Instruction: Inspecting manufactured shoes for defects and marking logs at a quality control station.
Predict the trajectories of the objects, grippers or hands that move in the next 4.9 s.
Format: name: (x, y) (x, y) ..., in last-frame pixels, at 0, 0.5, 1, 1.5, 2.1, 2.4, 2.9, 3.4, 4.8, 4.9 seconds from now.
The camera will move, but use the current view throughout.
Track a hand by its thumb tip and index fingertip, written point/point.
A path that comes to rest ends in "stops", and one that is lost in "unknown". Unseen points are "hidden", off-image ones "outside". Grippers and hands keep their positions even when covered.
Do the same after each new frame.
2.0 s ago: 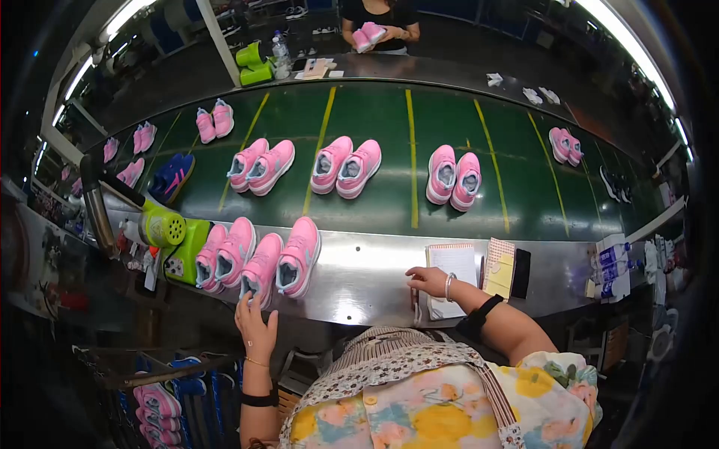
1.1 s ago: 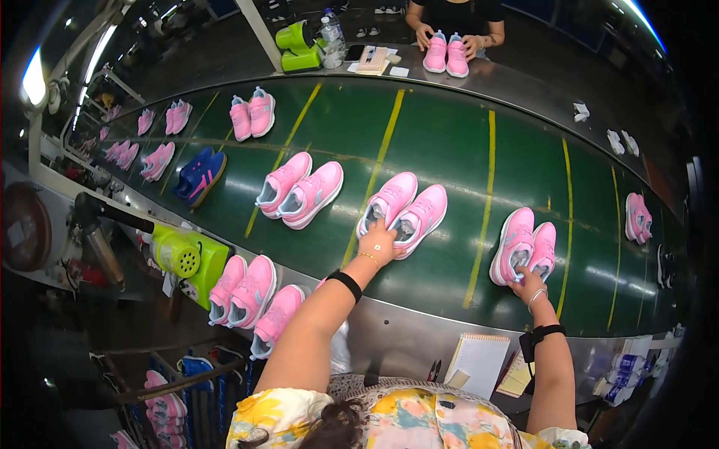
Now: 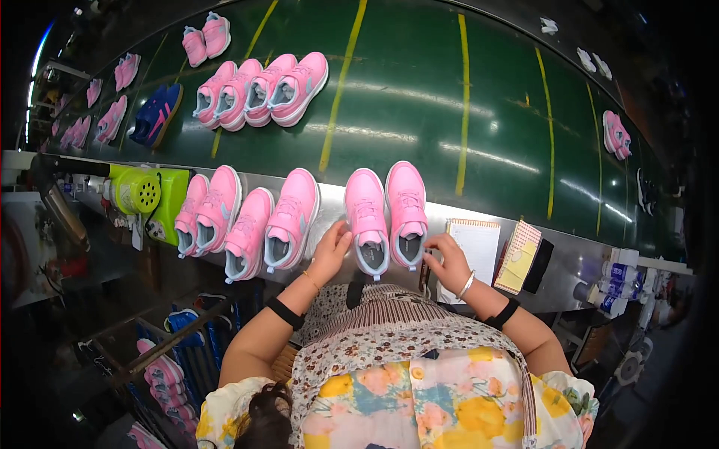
pink sneaker (left foot): (366, 220) (366, 221) (355, 222) (341, 262) (341, 269) (340, 266) (331, 264) (322, 262) (342, 314) (341, 315)
pink sneaker (right foot): (407, 213) (406, 212) (422, 212) (457, 233) (445, 244) (442, 237) (436, 241) (436, 229) (450, 291) (450, 291)
left hand: (351, 236)/(346, 223) (371, 244)/(349, 215) (371, 254)/(328, 209) (311, 265)/(350, 226) stops
right hand: (425, 259)/(427, 245) (411, 242)/(422, 208) (419, 263)/(448, 204) (467, 254)/(451, 227) (460, 254)/(435, 239) (453, 248)/(429, 233) (440, 264)/(424, 243) (460, 262)/(450, 212) (491, 296)/(450, 236) (491, 299)/(455, 235)

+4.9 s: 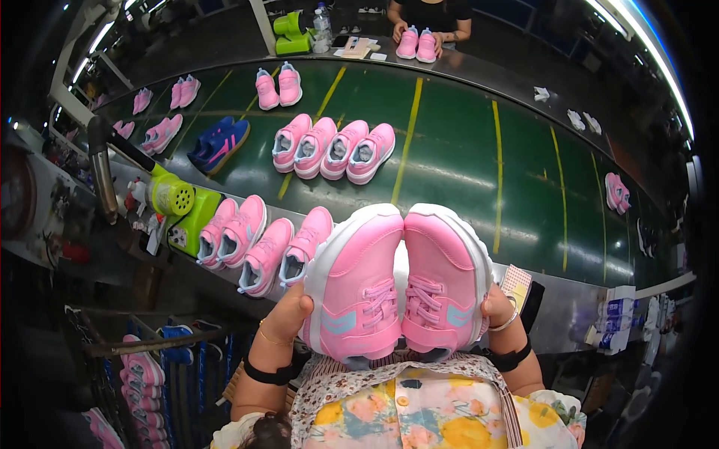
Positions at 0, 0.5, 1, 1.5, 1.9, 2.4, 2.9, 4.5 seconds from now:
pink sneaker (left foot): (354, 283) (354, 286) (350, 284) (351, 285) (327, 280) (288, 313) (274, 320) (248, 243)
pink sneaker (right foot): (445, 280) (410, 291) (341, 319) (260, 355) (391, 287) (303, 266) stops
pair of pink sneakers: (417, 45) (417, 45) (417, 45) (417, 45) (417, 45) (417, 45) (433, 147) (322, 335)
left hand: (307, 300)/(339, 263) (312, 305)/(329, 262) (318, 305)/(323, 261) (318, 295)/(323, 263) (297, 277)/(315, 262) (260, 302)/(284, 297) (253, 304)/(274, 304) (311, 349)/(338, 315)
right hand: (481, 303)/(448, 261) (475, 307)/(457, 257) (460, 309)/(451, 256) (461, 298)/(450, 256) (416, 265)/(415, 250) (424, 232)/(436, 212) (425, 183)/(443, 180) (338, 320)/(322, 252)

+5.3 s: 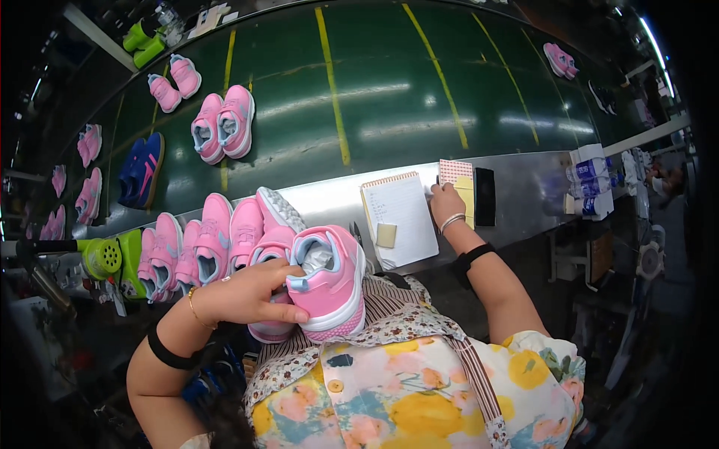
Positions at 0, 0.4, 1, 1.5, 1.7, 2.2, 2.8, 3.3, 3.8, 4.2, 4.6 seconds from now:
pair of pink sneakers: (309, 282) (300, 287) (283, 294) (267, 295) (245, 314) (255, 393) outside outside outside outside hidden
red pen: (438, 183) (417, 209) (403, 213) (399, 205) (416, 199) hidden hidden hidden hidden hidden hidden
left hand: (303, 324)/(306, 279) (301, 330)/(299, 283) (286, 335)/(286, 288) (272, 339)/(273, 291) (275, 350)/(270, 304) (274, 389)/(256, 358) outside outside outside outside outside
right hand: (435, 198)/(432, 191) (394, 204)/(395, 203) (373, 209)/(378, 214) (372, 200)/(377, 206) (403, 188)/(406, 185) (327, 155)/(318, 148) (294, 295)/(275, 295) (298, 319)/(287, 324) (289, 324)/(281, 328) (326, 310)/(314, 314) (369, 348)/(347, 350)

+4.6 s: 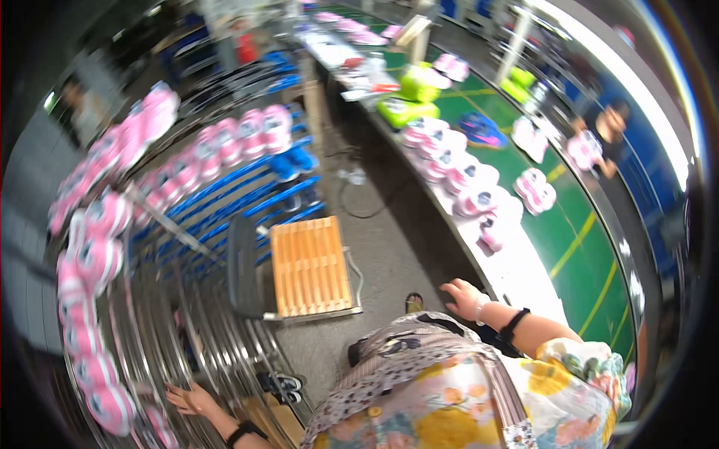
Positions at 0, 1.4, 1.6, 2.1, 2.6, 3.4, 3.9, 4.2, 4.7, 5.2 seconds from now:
pink sneaker (left foot): (481, 202) (481, 202) (483, 205) (499, 204) (516, 188) (523, 186) (483, 212) (478, 215) (498, 208) (527, 200)
pink sneaker (right foot): (498, 228) (499, 226) (509, 226) (526, 219) (541, 202) (554, 193) (569, 201) (537, 214) (549, 191) (549, 191)
left hand: (193, 382)/(170, 383) (462, 225)/(469, 202) (460, 221)/(466, 207) (489, 224)/(483, 213) (505, 218)/(504, 206) (505, 218)/(512, 208) (471, 235)/(467, 227) (470, 225)/(458, 210) (474, 207)/(489, 195) (501, 202)/(518, 193)
right hand: (452, 307)/(447, 288) (501, 239)/(504, 240) (513, 238)/(507, 237) (529, 237)/(511, 232) (542, 227)/(518, 223) (545, 226)/(524, 219) (551, 234)/(535, 228) (526, 240)/(512, 238) (533, 226)/(532, 222) (555, 200)/(547, 193)

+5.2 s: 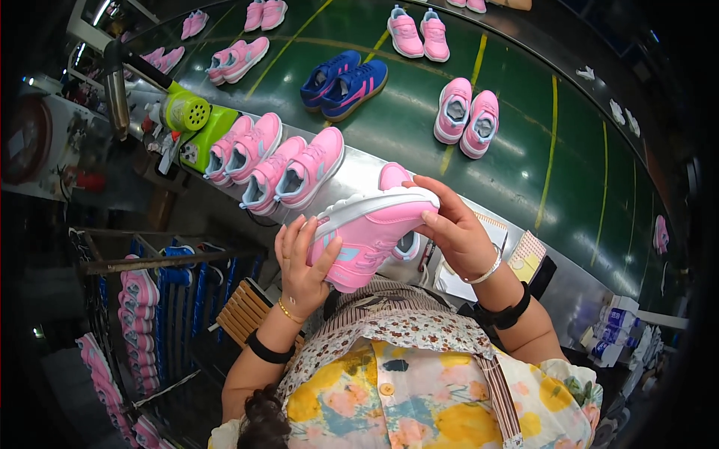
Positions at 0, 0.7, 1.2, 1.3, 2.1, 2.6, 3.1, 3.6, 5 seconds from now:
pink sneaker (left foot): (368, 233) (384, 248) (376, 250) (375, 248) (374, 243) (358, 241) (342, 238) (358, 235) hidden
black thread snips: (427, 257) (427, 257) (427, 257) (427, 257) (427, 257) (427, 257) (446, 207) (486, 164) (430, 201)
left hand: (327, 259)/(341, 237) (384, 265)/(368, 187) (380, 265)/(353, 192) (380, 263)/(352, 191) (376, 253)/(351, 188) (335, 230)/(323, 197) (316, 219)/(324, 194) (332, 225)/(349, 181) unknown
right hand: (427, 212)/(414, 178) (405, 205)/(378, 157) (391, 216)/(362, 167) (390, 215)/(362, 167) (389, 200)/(360, 160) (426, 226)/(434, 226) (443, 190)/(439, 195) (439, 181)/(426, 124) (436, 209)/(413, 172)

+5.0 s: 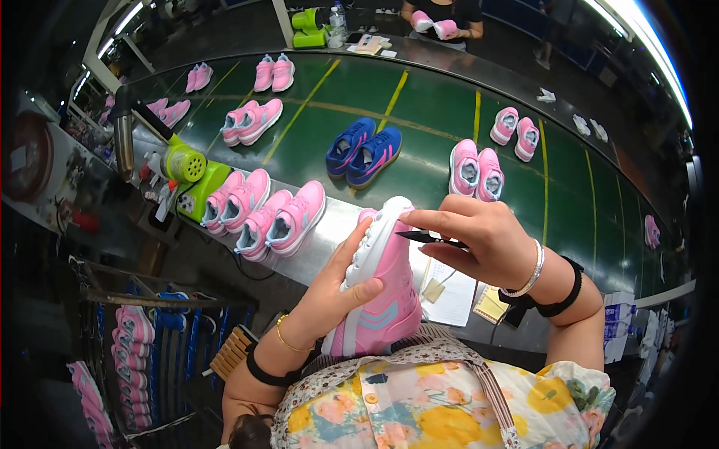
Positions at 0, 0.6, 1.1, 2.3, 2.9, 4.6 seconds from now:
pink sneaker (left foot): hidden (365, 277) hidden (339, 266) hidden hidden
black thread snips: (429, 238) (403, 216) (405, 218) (374, 218) (366, 223) (333, 216)
right hand: (432, 252)/(411, 220) (418, 244)/(385, 226) (412, 236)/(384, 203) (388, 236)/(367, 205) (377, 242)/(358, 208) (347, 237)/(325, 202)

